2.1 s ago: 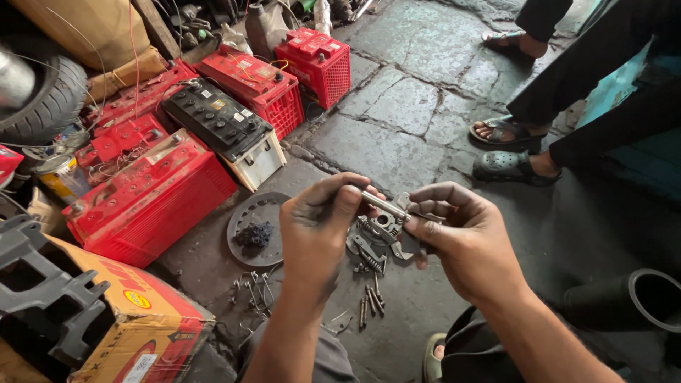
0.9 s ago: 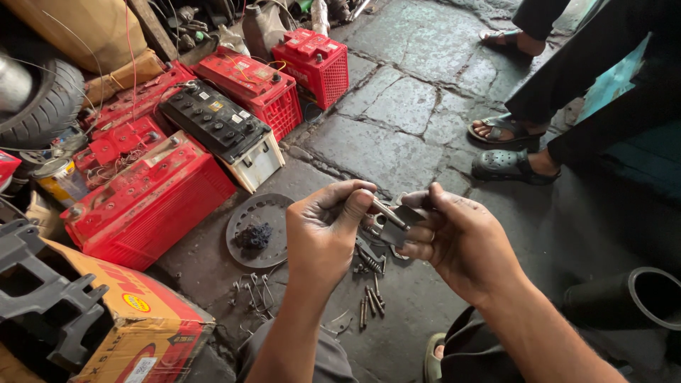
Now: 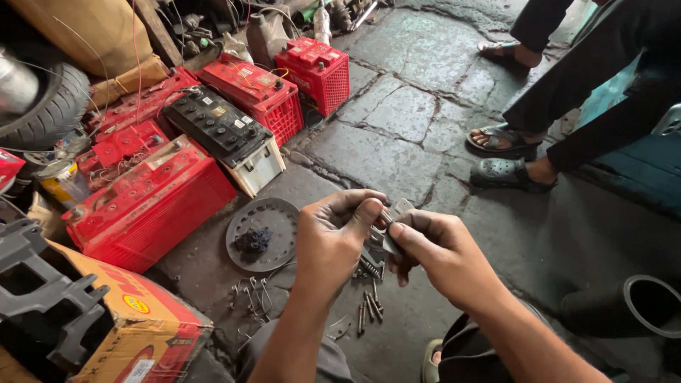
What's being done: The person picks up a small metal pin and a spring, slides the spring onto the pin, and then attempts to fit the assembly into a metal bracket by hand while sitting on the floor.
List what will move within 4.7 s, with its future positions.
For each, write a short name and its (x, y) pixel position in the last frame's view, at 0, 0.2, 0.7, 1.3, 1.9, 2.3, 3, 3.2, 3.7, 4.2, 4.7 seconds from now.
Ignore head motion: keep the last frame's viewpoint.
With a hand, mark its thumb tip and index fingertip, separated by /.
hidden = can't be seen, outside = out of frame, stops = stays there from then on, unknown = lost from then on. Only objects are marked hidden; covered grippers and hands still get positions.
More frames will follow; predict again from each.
small steel pin: (385, 216) (384, 215) hidden hidden hidden (379, 216) (380, 213) (380, 212) (413, 209) (411, 216) (404, 212)
small grey-black piece of sandpaper: (397, 226) (399, 226) (407, 211) hidden hidden (392, 244) (393, 224) (395, 220) (398, 211) (396, 211) (393, 210)
left hand: (380, 202)/(383, 196) (373, 198)/(377, 190) (396, 218)/(396, 208) (395, 211)/(402, 208) (388, 214)/(385, 188) (366, 203)/(354, 176) (387, 213)/(364, 235) (392, 221)/(376, 226) (406, 238)/(402, 202) (393, 218)/(394, 207) (392, 219)/(385, 191)
right hand: (396, 225)/(390, 245) (399, 226)/(394, 250) (403, 231)/(394, 241) (401, 228)/(396, 240) (400, 227)/(393, 242) (397, 228)/(393, 247) (387, 253)/(389, 243) (394, 233)/(392, 231) (410, 215)/(396, 209) (414, 219)/(403, 212) (406, 225)/(399, 217)

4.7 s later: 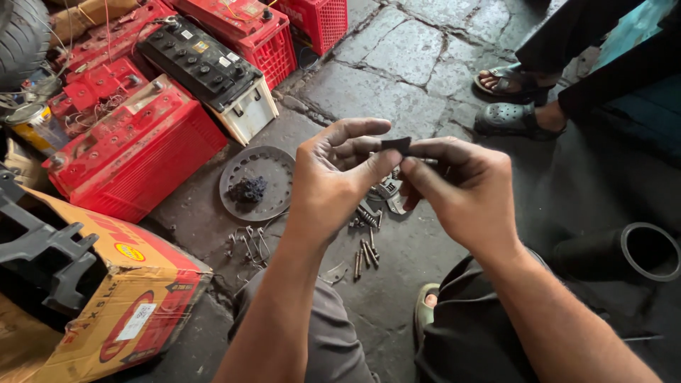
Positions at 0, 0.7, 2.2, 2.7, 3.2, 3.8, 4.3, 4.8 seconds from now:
small steel pin: (409, 147) (398, 141) (400, 142) (386, 160) (401, 158) (419, 140) (416, 148) (416, 146)
small grey-black piece of sandpaper: (396, 146) (389, 126) (414, 157) (368, 130) (388, 142) (398, 143) (394, 144) (387, 140)
left hand: (395, 155)/(388, 125) (384, 135)/(395, 125) (404, 154)/(422, 151) (357, 132)/(372, 123) (374, 137)/(389, 128) (392, 151)/(391, 124) (393, 153)/(399, 140) (389, 143)/(392, 135)
right hand: (410, 163)/(403, 154) (408, 160)/(409, 145) (423, 168)/(412, 192) (406, 184)/(410, 190) (407, 172)/(416, 170) (443, 140)/(433, 139) (434, 150)/(427, 143) (448, 140)/(439, 171)

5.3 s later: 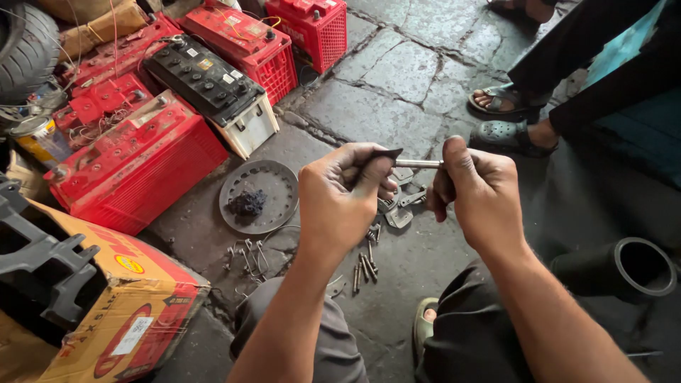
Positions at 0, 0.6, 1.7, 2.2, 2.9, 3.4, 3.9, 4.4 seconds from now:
small grey-black piece of sandpaper: (386, 154) (391, 153) (380, 166) (381, 166) (384, 163) (383, 166) (380, 173) (386, 166)
right hand: (451, 142)/(439, 185) (434, 155)/(428, 165) (441, 159)/(436, 155) (439, 163)/(432, 167) (436, 151)/(423, 176) (431, 165)/(429, 154) (433, 156)/(428, 160) (441, 156)/(435, 177)

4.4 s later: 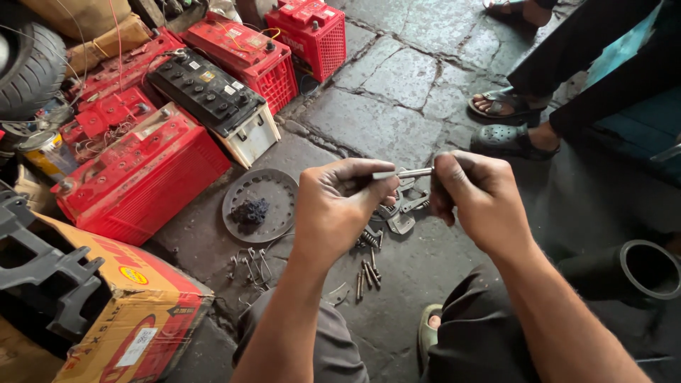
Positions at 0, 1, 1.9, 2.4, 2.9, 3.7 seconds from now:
small grey-black piece of sandpaper: (384, 174) (379, 173) (387, 180) (388, 178) (398, 183) (387, 179)
left hand: (394, 180)/(394, 168) (392, 180)/(391, 166) (395, 183)/(396, 170) (399, 185)/(399, 170) (405, 189)/(406, 176) (398, 184)/(397, 169)
right hand: (439, 164)/(433, 185) (428, 174)/(421, 175) (431, 176)/(428, 167) (430, 175)/(426, 170) (434, 168)/(427, 196) (431, 175)/(428, 171)

